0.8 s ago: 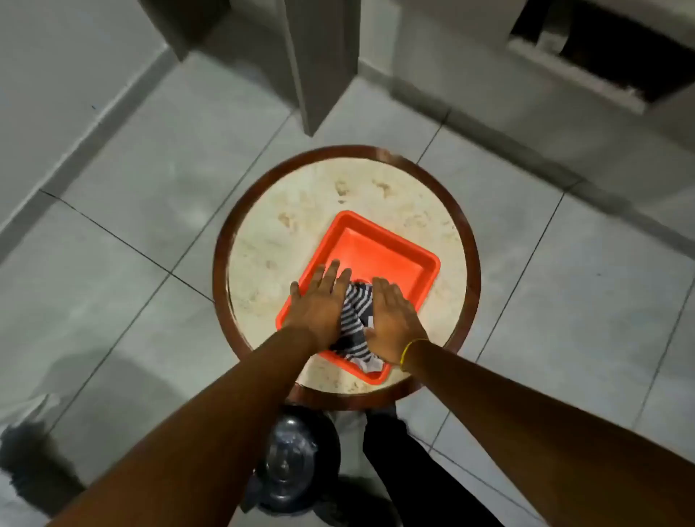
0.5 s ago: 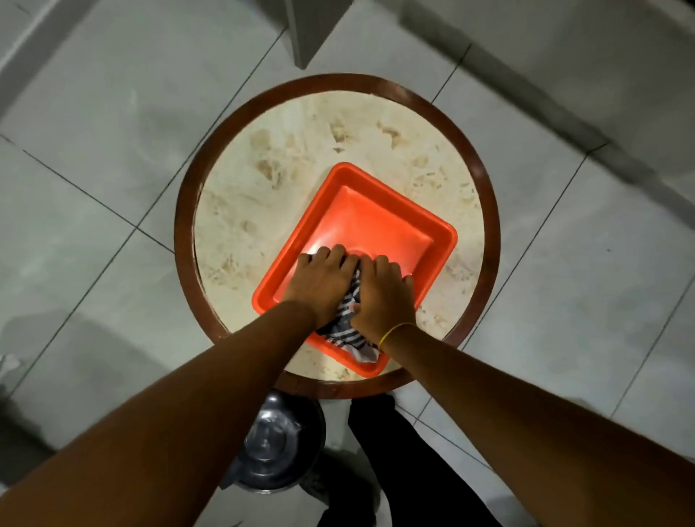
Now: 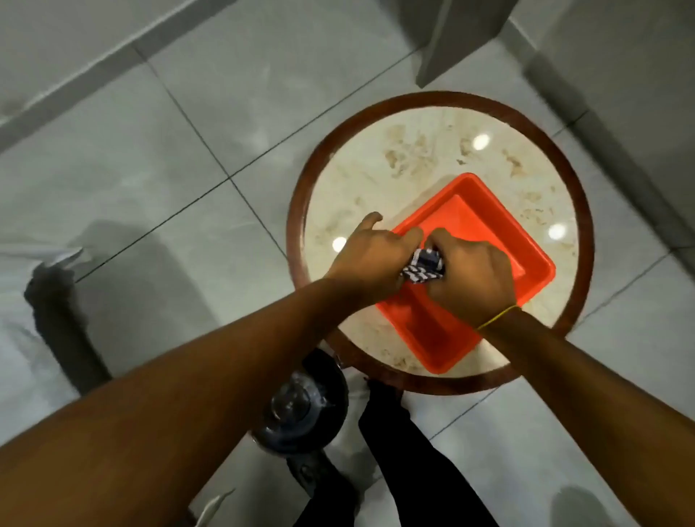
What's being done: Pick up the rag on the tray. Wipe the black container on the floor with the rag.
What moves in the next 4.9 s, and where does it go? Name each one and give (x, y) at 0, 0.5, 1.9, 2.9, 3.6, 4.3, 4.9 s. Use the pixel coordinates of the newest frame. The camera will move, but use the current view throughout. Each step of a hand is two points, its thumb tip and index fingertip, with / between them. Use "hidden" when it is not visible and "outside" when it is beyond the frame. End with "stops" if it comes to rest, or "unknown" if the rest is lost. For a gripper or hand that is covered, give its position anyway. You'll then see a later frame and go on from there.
blue and white checkered rag: (424, 265) (215, 352) hidden (329, 402) (248, 361) (281, 375) (254, 356)
round black container: (298, 402) (298, 402) (306, 396) (303, 394) (255, 383) stops
left hand: (396, 270)/(406, 246) (206, 352)/(196, 327) (242, 401)/(242, 411) (277, 360)/(272, 352) (199, 396)/(202, 391) (200, 362)/(202, 371) (203, 361)/(204, 370)
right hand: (427, 272)/(438, 258) (230, 343)/(212, 333) unknown

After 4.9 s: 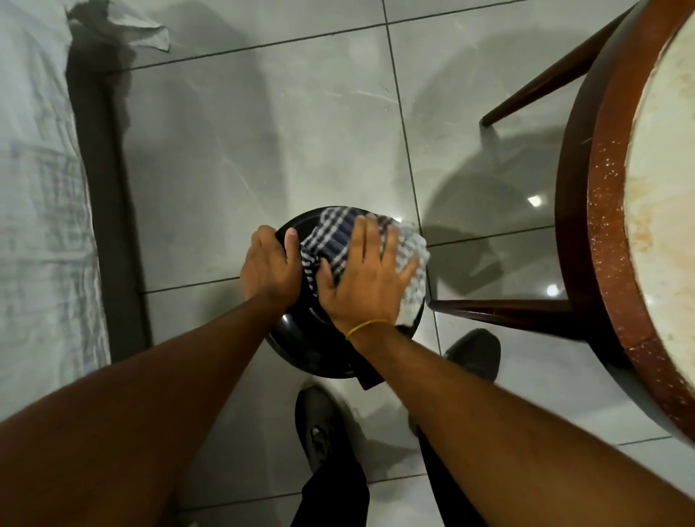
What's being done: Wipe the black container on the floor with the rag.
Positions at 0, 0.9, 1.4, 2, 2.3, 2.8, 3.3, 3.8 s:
blue and white checkered rag: (361, 259) (388, 307) (337, 322) (374, 326) (326, 317) (378, 337) (393, 314) (394, 335)
left hand: (287, 230)/(278, 245) (269, 229)/(271, 247) (271, 228)/(271, 247) (271, 229)/(272, 248) (271, 227)/(269, 247) (277, 227)/(275, 247) (279, 225)/(276, 244) (344, 261)/(329, 244)
right hand: (326, 261)/(363, 221) (367, 292)/(417, 296) (332, 370)/(306, 323) (368, 369)/(358, 313) (300, 363)/(297, 305) (375, 387)/(363, 332) (398, 349)/(377, 305) (397, 337)/(376, 269)

